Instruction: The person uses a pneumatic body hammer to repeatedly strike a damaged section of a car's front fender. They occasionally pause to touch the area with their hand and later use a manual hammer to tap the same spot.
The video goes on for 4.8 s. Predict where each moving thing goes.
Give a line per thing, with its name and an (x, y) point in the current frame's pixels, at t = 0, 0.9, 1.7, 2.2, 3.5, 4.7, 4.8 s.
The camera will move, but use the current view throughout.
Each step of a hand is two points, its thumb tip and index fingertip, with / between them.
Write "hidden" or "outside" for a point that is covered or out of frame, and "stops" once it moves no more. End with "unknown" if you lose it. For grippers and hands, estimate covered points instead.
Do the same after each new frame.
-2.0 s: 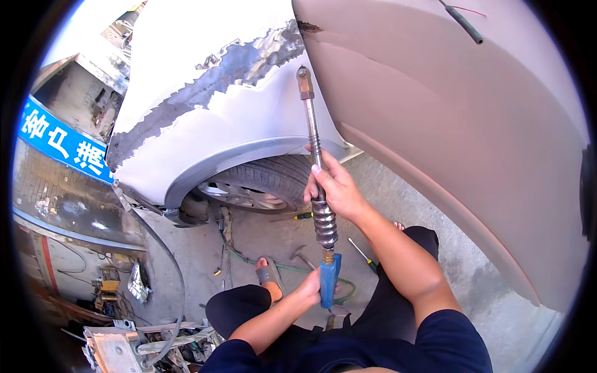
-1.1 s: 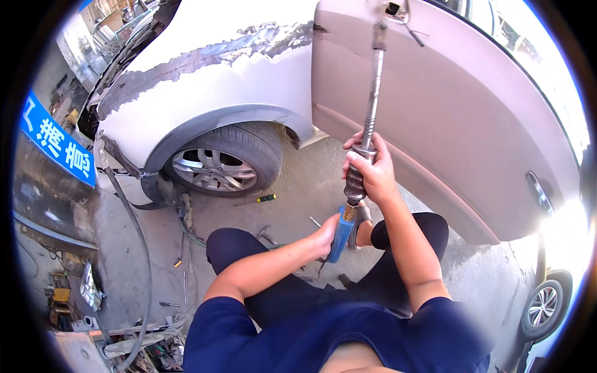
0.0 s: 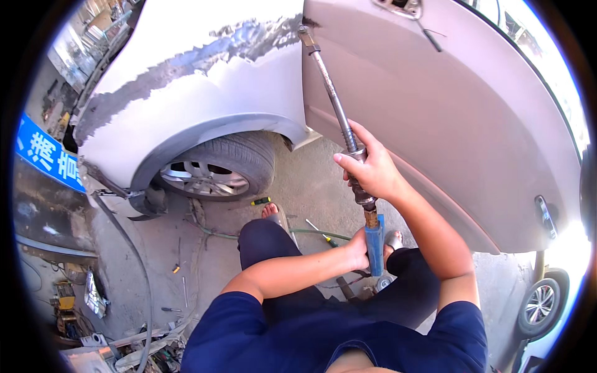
slide hammer dent puller with blue handle: (354, 157) (365, 163) (353, 138) (349, 139) (348, 137) (344, 147) (346, 153)
left hand: (377, 222)/(387, 233) (361, 214)/(365, 223) (384, 215)/(396, 224) (391, 218)/(399, 227) (389, 208)/(396, 223) (378, 215)/(389, 225) (377, 221)/(388, 231)
right hand: (337, 158)/(346, 125) (353, 187)/(362, 138) (337, 102)/(331, 106) (325, 97)/(326, 97) (327, 101)/(329, 102) (324, 93)/(330, 116) (329, 100)/(334, 123)

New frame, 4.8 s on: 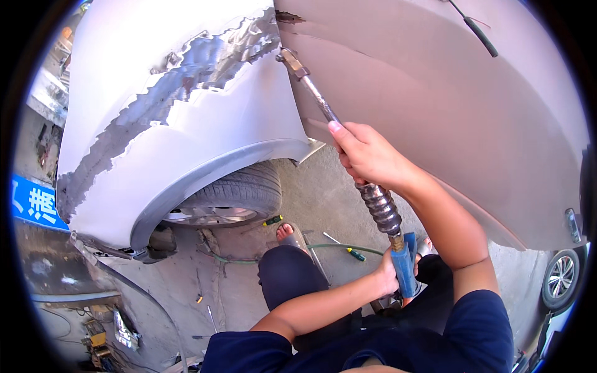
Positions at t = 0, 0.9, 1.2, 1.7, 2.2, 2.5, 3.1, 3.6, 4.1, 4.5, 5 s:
slide hammer dent puller with blue handle: (362, 177) (364, 165) (365, 162) (365, 161) (367, 166) (362, 162) (351, 180) (361, 159) (364, 160) stops
left hand: (401, 240)/(415, 251) (407, 232)/(417, 242) (409, 231)/(422, 243) (409, 228)/(428, 239) (408, 224)/(419, 239) (404, 223)/(418, 237) (402, 241)/(415, 252) (402, 235)/(413, 242) (404, 236)/(418, 244) stops
right hand: (333, 123)/(343, 151) (326, 107)/(340, 135) (328, 106)/(341, 135) (326, 105)/(341, 131) (333, 146)/(335, 143) (351, 168)/(353, 172) (327, 124)/(342, 161) (331, 103)/(345, 138) stops

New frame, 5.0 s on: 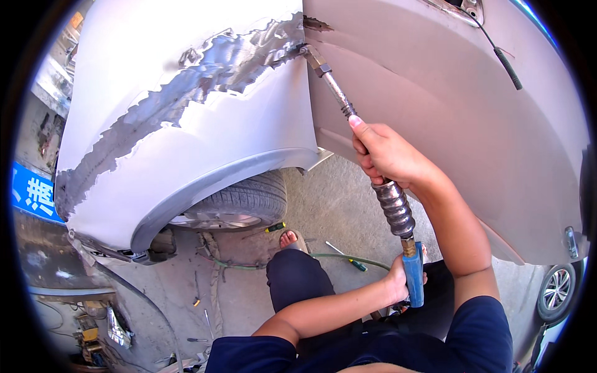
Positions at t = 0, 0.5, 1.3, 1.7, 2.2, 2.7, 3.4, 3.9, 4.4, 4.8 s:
slide hammer dent puller with blue handle: (381, 174) (394, 176) (387, 175) (382, 179) (409, 202) (430, 245) (419, 236) (467, 237) (472, 247) (442, 218)
left hand: (411, 249)/(423, 258) (419, 254)/(431, 264) (410, 245)/(428, 260) (406, 249)/(425, 260) (408, 263)/(419, 272) (385, 239)/(393, 244) (351, 218)/(361, 216) (408, 229)/(409, 233) (405, 252)/(404, 254) (392, 244)/(394, 249)
right hand: (354, 118)/(367, 152) (354, 114)/(377, 145) (375, 184)/(374, 187) (356, 115)/(370, 149) (409, 187)/(404, 205) (470, 306)/(468, 301) (444, 316)/(458, 301) (479, 315)/(487, 306) (462, 328)/(493, 308) (448, 291)/(476, 270)

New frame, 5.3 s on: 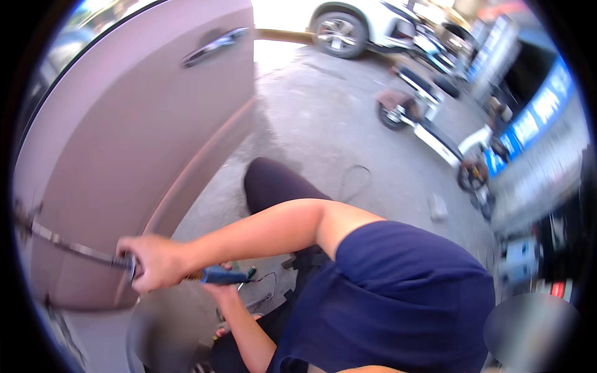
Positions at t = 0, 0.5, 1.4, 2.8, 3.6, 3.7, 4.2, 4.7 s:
slide hammer dent puller with blue handle: (129, 264) (126, 261) (137, 278) (135, 271) (167, 250) (159, 245) (187, 293) (169, 284)
left hand: (195, 266)/(207, 259) (201, 258)/(212, 250) (200, 259)/(211, 247) (192, 259)/(203, 238) (230, 244)/(244, 235) (225, 250)/(237, 242) (227, 265)/(231, 257) (224, 265)/(229, 257)
right hand: (140, 284)/(127, 260) (91, 289)/(104, 289) (99, 293)/(116, 295) (117, 298)/(122, 288) (165, 273)/(163, 263) (161, 272)/(157, 262) (184, 299)/(171, 298) (165, 296)/(148, 293)

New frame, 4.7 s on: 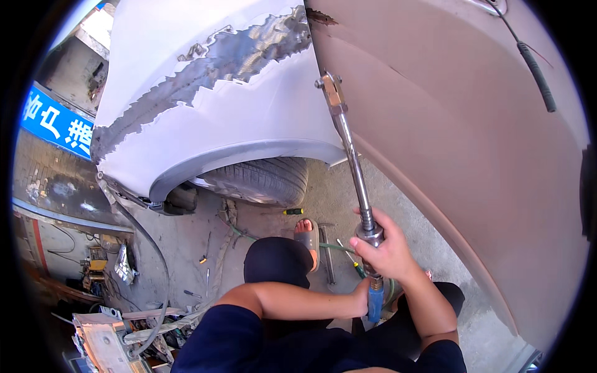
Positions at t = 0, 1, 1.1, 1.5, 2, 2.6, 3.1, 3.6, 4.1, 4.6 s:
slide hammer dent puller with blue handle: (368, 219) (373, 186) (374, 187) (376, 188) (377, 187) (365, 196) (363, 193) (373, 189) stops
left hand: (376, 275)/(383, 282) (378, 260)/(391, 276) (380, 260)/(392, 276) (382, 265)/(394, 280) (379, 263)/(392, 279) (382, 273)/(391, 288) (380, 270)/(390, 287) (382, 266)/(398, 285) (384, 266)/(399, 285) (387, 268)/(399, 287)
right hand: (355, 241)/(359, 211) (346, 206)/(362, 164) (346, 205)/(363, 165) (346, 206)/(361, 172) (347, 207)/(359, 195) (346, 133)/(350, 174) (346, 138)/(352, 175) (349, 128)/(353, 166) stops

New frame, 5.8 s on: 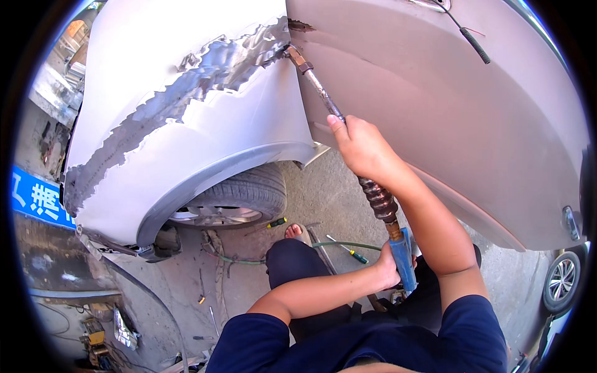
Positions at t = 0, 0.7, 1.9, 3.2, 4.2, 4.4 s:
left hand: (401, 235)/(413, 243) (399, 237)/(411, 245) (386, 238)/(398, 247) (391, 241)/(407, 245) (386, 238)/(402, 245) (389, 239)/(404, 249)
right hand: (333, 116)/(345, 139) (331, 118)/(345, 141) (333, 114)/(341, 143) (338, 134)/(347, 150) (339, 133)/(336, 142) (343, 124)/(338, 142)

